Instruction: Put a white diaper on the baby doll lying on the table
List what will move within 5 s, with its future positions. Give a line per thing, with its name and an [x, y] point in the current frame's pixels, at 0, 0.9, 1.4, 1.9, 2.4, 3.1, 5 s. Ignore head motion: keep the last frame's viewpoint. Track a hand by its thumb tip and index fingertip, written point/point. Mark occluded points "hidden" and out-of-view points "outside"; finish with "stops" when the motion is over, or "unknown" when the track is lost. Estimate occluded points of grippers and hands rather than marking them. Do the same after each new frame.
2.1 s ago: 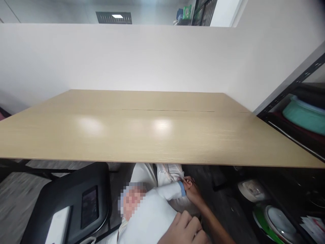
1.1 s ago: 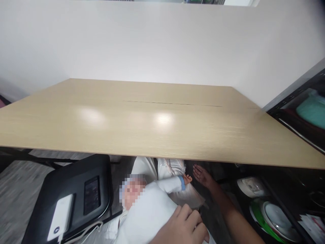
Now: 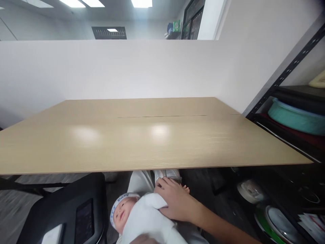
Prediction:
baby doll in white outfit: [151, 222] [174, 186] [166, 157] [161, 133] [159, 119] [159, 117] [159, 114]
left hand: [153, 230]/[159, 210] [144, 175]/[142, 163] [146, 148]/[144, 145] [147, 128]/[143, 127] [146, 116]/[144, 113] [141, 119]/[139, 114] unknown
right hand: [161, 209]/[157, 198] [199, 161]/[194, 155] [186, 147]/[185, 142] [175, 127]/[175, 125] [171, 118]/[172, 116] [175, 118]/[176, 112] unknown

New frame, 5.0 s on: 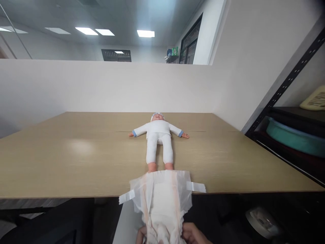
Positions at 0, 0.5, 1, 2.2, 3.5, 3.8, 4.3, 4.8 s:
baby doll in white outfit: [159, 131] [159, 131] [159, 131] [159, 131] [155, 125] [159, 127] [160, 129] [159, 132]
white diaper with orange print: hidden [159, 212] [158, 213] [158, 188] [158, 151] stops

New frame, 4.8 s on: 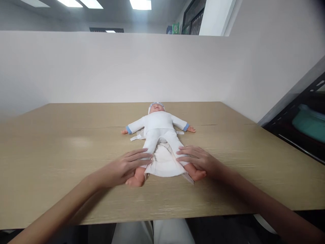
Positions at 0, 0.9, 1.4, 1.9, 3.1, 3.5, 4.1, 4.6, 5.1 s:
baby doll in white outfit: [159, 128] [153, 132] stops
white diaper with orange print: [163, 156] [161, 138] [159, 130] [154, 135] [152, 140] [154, 144] [153, 142] stops
left hand: [140, 174]/[154, 163] [152, 126]/[151, 130] [152, 115]/[150, 122] [146, 121]/[144, 129] [144, 120]/[138, 125] [175, 130]/[173, 128] [174, 141]/[173, 134] [166, 129]/[166, 125] [166, 135]/[167, 127]
right hand: [190, 161]/[178, 162] [177, 131]/[172, 132] [166, 117]/[164, 122] [160, 118]/[160, 126] [177, 138]/[178, 137] [176, 140]/[181, 141] [177, 132]/[184, 139] [161, 125]/[168, 131] [163, 126]/[169, 133]

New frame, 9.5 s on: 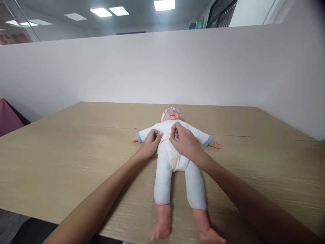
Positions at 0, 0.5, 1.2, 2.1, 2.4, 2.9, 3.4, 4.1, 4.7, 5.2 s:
white diaper with orange print: [175, 153] [177, 149] [176, 149] [173, 144] [173, 144] [172, 146] stops
left hand: [163, 133]/[160, 136] [175, 172]/[174, 175] [173, 168]/[167, 170] [170, 157]/[163, 160] [170, 157]/[161, 160] [167, 157]/[158, 149] [169, 157]/[162, 152] [166, 148]/[165, 153] unknown
right hand: [173, 136]/[174, 135] [187, 182]/[182, 186] [187, 170]/[185, 170] [181, 167]/[176, 161] [179, 165]/[179, 159] [182, 159]/[189, 155] [181, 161]/[181, 160] [180, 160]/[182, 163] [181, 157]/[186, 161] [189, 162]/[189, 159]

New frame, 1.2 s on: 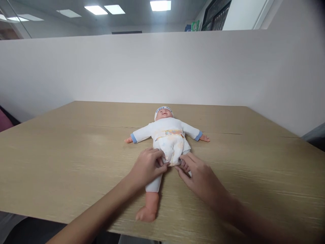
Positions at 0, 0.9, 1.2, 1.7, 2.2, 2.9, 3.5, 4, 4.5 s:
left hand: [168, 164]/[161, 166] [164, 154]/[158, 157] [165, 154]/[156, 157] [162, 154]/[153, 147] [163, 154]/[157, 150] [160, 145]/[160, 150] unknown
right hand: [180, 166]/[179, 165] [175, 163]/[170, 158] [173, 161]/[173, 156] [176, 156]/[183, 152] [175, 157]/[175, 156] [173, 156]/[176, 159] [175, 153]/[179, 157] [182, 158]/[183, 155] [185, 133]/[188, 123]

